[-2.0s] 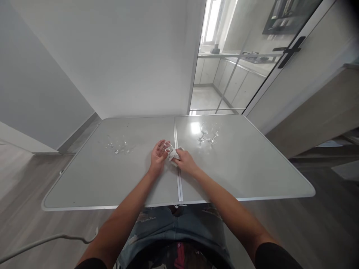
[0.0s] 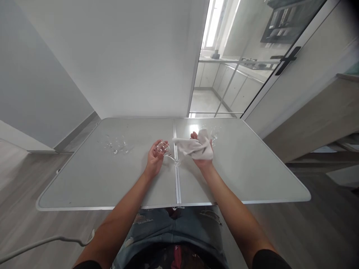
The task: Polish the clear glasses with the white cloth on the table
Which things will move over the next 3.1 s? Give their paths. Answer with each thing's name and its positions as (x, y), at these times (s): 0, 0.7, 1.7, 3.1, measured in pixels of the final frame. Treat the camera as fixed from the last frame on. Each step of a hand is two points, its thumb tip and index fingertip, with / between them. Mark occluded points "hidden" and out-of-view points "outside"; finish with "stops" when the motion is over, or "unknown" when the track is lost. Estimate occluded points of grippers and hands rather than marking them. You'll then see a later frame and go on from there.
white cloth: (195, 147) (184, 165) (172, 154) (174, 158)
right hand: (209, 138)/(193, 135) (181, 163)/(187, 162) (178, 156)/(178, 157) (172, 153)/(170, 152)

